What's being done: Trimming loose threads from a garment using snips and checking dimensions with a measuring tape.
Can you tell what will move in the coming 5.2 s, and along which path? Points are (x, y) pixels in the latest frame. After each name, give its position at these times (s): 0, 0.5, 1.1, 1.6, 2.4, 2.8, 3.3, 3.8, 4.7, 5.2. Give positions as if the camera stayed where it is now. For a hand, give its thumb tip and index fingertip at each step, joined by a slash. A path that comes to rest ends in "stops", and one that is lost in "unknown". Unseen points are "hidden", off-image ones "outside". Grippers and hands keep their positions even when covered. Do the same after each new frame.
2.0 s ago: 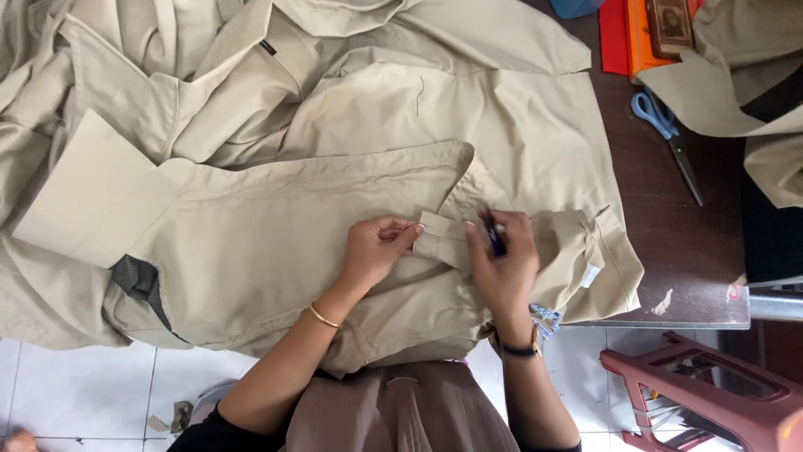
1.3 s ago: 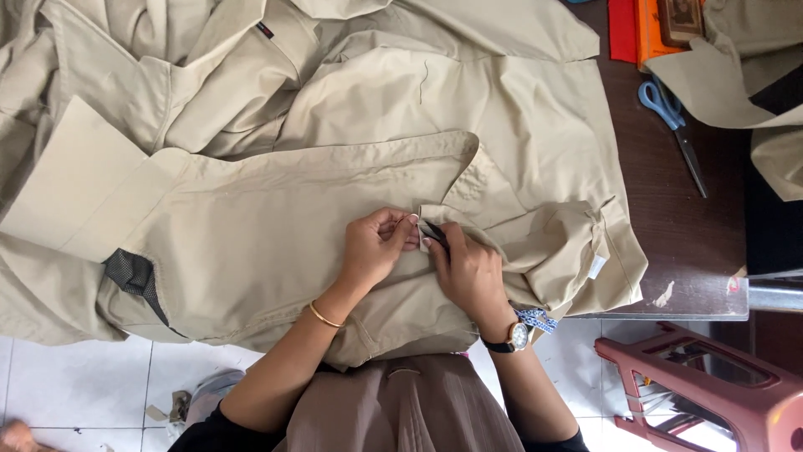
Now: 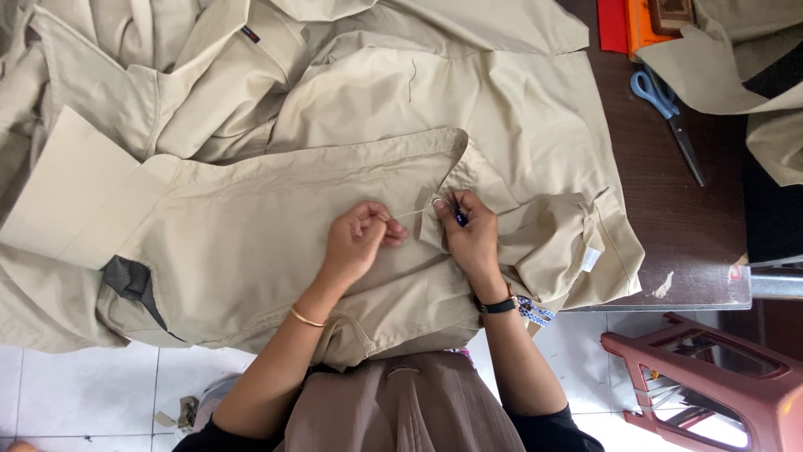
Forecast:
small dark thread snips: (458, 212) (454, 215) (454, 216) (434, 227) (418, 224) (420, 231) (411, 228) (496, 220) (704, 279) (612, 268)
left hand: (385, 222)/(389, 220) (411, 211)/(415, 209) (411, 208)/(414, 208) (401, 211)/(404, 214) (401, 213)/(401, 216) (398, 210)/(398, 215) (397, 211)/(397, 214) (260, 303)/(251, 343) (257, 298)/(274, 300) (302, 306)/(309, 298)
right hand: (441, 202)/(443, 205) (434, 205)/(438, 206) (437, 203)/(435, 206) (416, 230)/(428, 216) (415, 229)/(426, 229) (415, 237)/(427, 232) (413, 233)/(422, 234) (470, 218)/(476, 196) (692, 255)/(670, 249) (587, 257)/(578, 270)

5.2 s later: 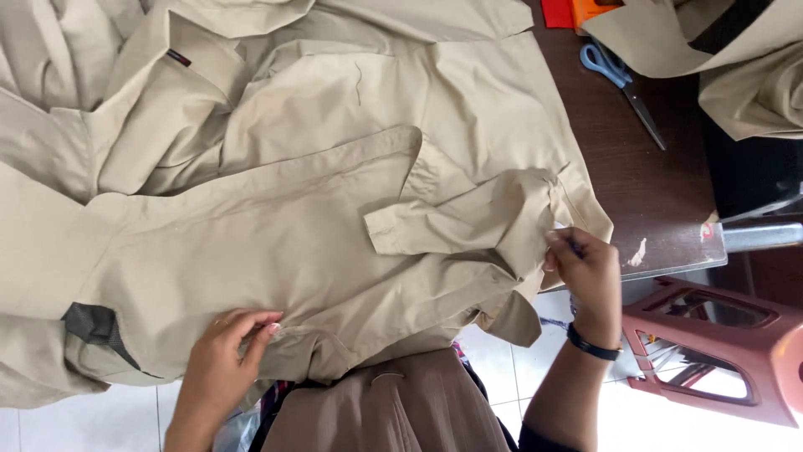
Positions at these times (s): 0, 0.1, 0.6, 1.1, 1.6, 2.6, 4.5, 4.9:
small dark thread snips: (576, 246) (587, 244) (551, 269) (547, 272) (525, 283) (414, 264) (642, 289) (656, 285)
beige collared shirt: (286, 261) (284, 262) (287, 262) (291, 260) (297, 261) (272, 270) (327, 205) (324, 217)
left hand: (270, 327)/(279, 318) (280, 321)/(289, 314) (523, 267)/(530, 247) (508, 260)/(505, 261) (516, 265)/(511, 270) (233, 404)/(236, 407) (169, 313)/(130, 226) (119, 320)/(155, 250)
right hand: (550, 238)/(544, 252) (563, 239)/(557, 253) (523, 257)/(517, 265) (523, 258)/(516, 267) (516, 287)/(525, 284) (396, 270)/(396, 217) (602, 275)/(612, 292) (619, 268)/(621, 279)

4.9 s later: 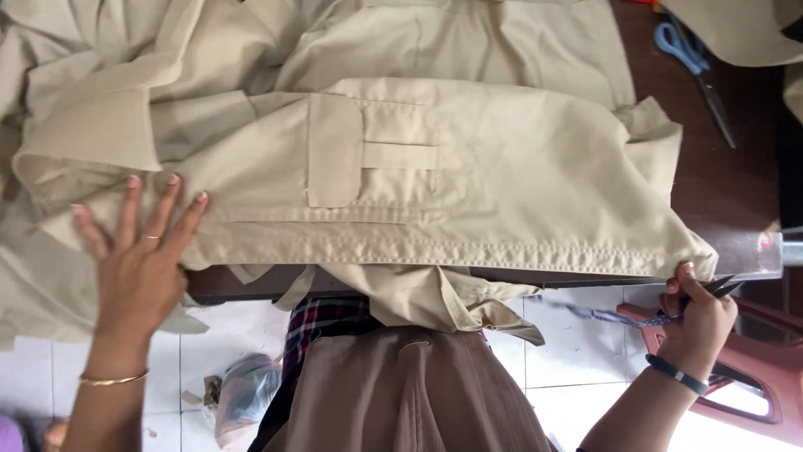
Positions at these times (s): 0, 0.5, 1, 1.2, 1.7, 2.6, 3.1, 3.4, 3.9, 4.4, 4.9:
small dark thread snips: (718, 289) (714, 286) (739, 285) (723, 295) (632, 275) (464, 237) (404, 228) (398, 226) (501, 232) (528, 224) (538, 225)
beige collared shirt: (370, 182) (372, 180) (367, 184) (369, 192) (366, 200) stops
left hand: (164, 264)/(205, 197) (179, 231)/(193, 220) (165, 246)/(185, 226) (187, 275)/(205, 250) (390, 250)/(388, 212) (367, 210)/(366, 214) (370, 210)/(366, 215) (378, 212)/(371, 218) (328, 318)/(309, 338) (429, 242)/(432, 226) (432, 226)/(426, 230)
right hand: (676, 267)/(677, 279) (711, 256)/(719, 253) (740, 259)/(739, 247) (707, 270)/(727, 266) (542, 235)/(545, 219) (449, 223)/(449, 217) (398, 238)/(409, 225) (394, 235)/(407, 229) (490, 215)/(484, 225) (532, 216)/(519, 222) (540, 213)/(528, 221)

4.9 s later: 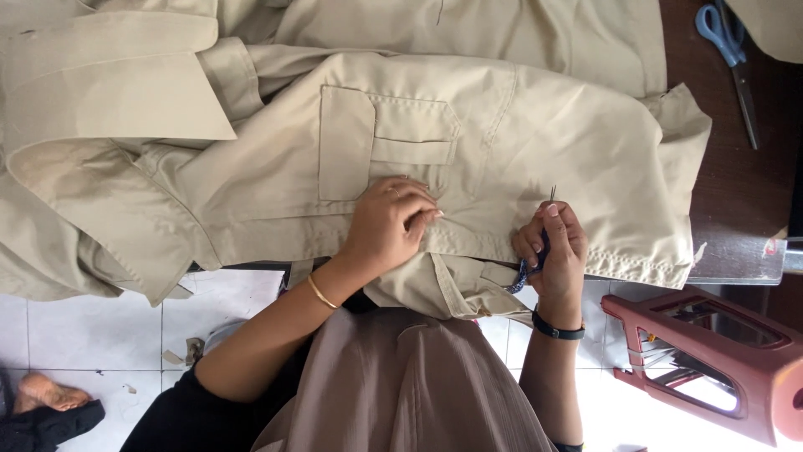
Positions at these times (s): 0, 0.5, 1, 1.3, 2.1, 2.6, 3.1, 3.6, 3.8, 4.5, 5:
small dark thread snips: (550, 218) (459, 228) (453, 226) (453, 225) (488, 246) (441, 247) (353, 193) (328, 196) (328, 196) (390, 186) (389, 186)
left hand: (437, 211)/(431, 215) (438, 200)/(434, 205) (436, 201)/(434, 204) (434, 203)/(434, 206) (321, 348)/(320, 322) (307, 191)/(299, 180) (298, 183)/(300, 193) (300, 184)/(298, 195) (302, 184)/(299, 196) (299, 196)/(292, 191) (308, 184)/(307, 185)
right hand: (553, 207)/(538, 214) (447, 231)/(455, 237) (444, 223)/(455, 238) (446, 223)/(454, 239) (452, 255)/(449, 238) (409, 251)/(405, 234) (344, 208)/(358, 190) (329, 204)/(342, 193) (331, 203)/(343, 197) (386, 193)/(381, 193) (384, 194)/(384, 198)

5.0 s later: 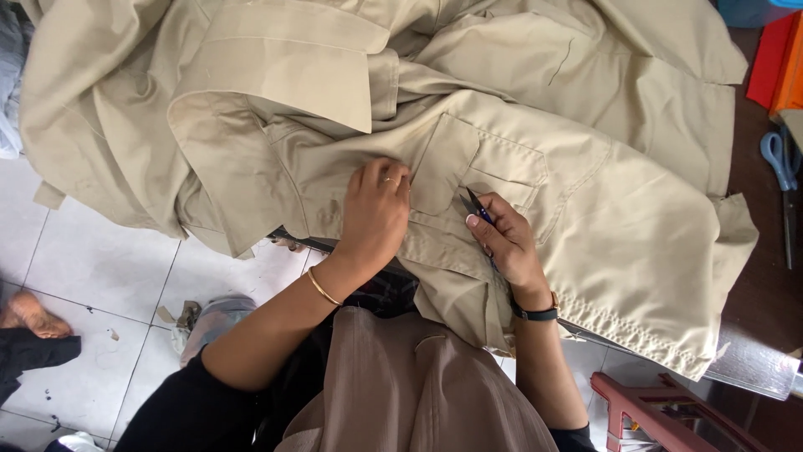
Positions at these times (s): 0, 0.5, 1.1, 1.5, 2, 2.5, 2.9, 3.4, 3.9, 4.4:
small dark thread snips: (478, 208) (453, 207) (418, 205) (417, 205) (475, 205) (462, 203) (460, 207) (455, 210) (454, 216) (450, 221)
left hand: (403, 186)/(403, 187) (402, 193)/(402, 195) (405, 193)/(405, 195) (406, 194)/(405, 195) (391, 291)/(356, 303) (301, 259)/(305, 251) (290, 232)/(292, 240) (281, 259)/(275, 251) (294, 230)/(289, 237) (286, 244)/(281, 244)
right hand: (472, 215)/(469, 218) (439, 216)/(449, 206) (417, 219)/(429, 212) (419, 216)/(428, 217) (474, 210)/(464, 206) (462, 211)/(452, 212) (455, 212)/(449, 216) (447, 216)/(445, 220) (443, 218)/(441, 223) (436, 223)/(434, 227)

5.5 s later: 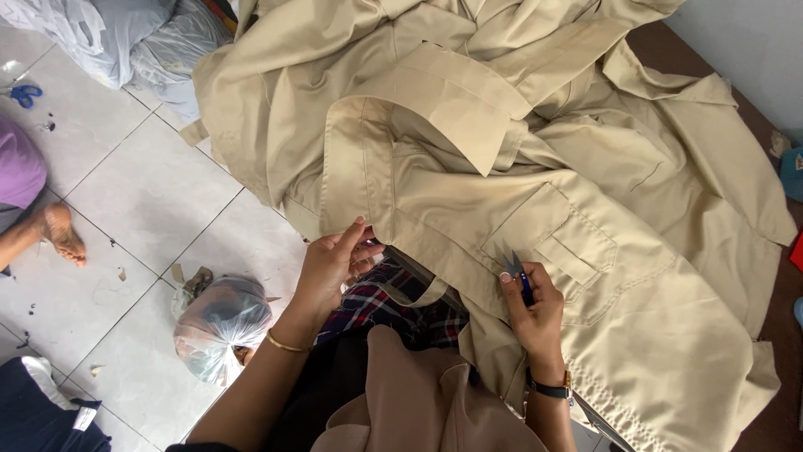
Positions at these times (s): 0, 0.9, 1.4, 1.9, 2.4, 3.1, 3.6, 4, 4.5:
small dark thread snips: (521, 277) (409, 262) (406, 264) (458, 261) (447, 250) (439, 252) (451, 254) (425, 307) (604, 233)
beige collared shirt: (521, 256) (510, 245) (511, 246) (514, 247) (516, 245) (512, 247) (514, 244) (521, 245) (552, 252)
left hand: (365, 219)/(369, 231) (386, 232)/(375, 226) (385, 238)/(374, 226) (383, 240)/(379, 224) (400, 235)/(400, 225) (401, 241)/(402, 226) (396, 242)/(399, 235) (396, 231)/(402, 234) (522, 230)/(519, 211)
right hand: (505, 274)/(505, 277) (405, 272)/(413, 264) (403, 271)/(408, 264) (444, 267)/(441, 260) (438, 257)/(450, 245) (434, 255)/(440, 247) (422, 246)/(431, 224) (409, 306)/(415, 308) (581, 226)/(591, 210)

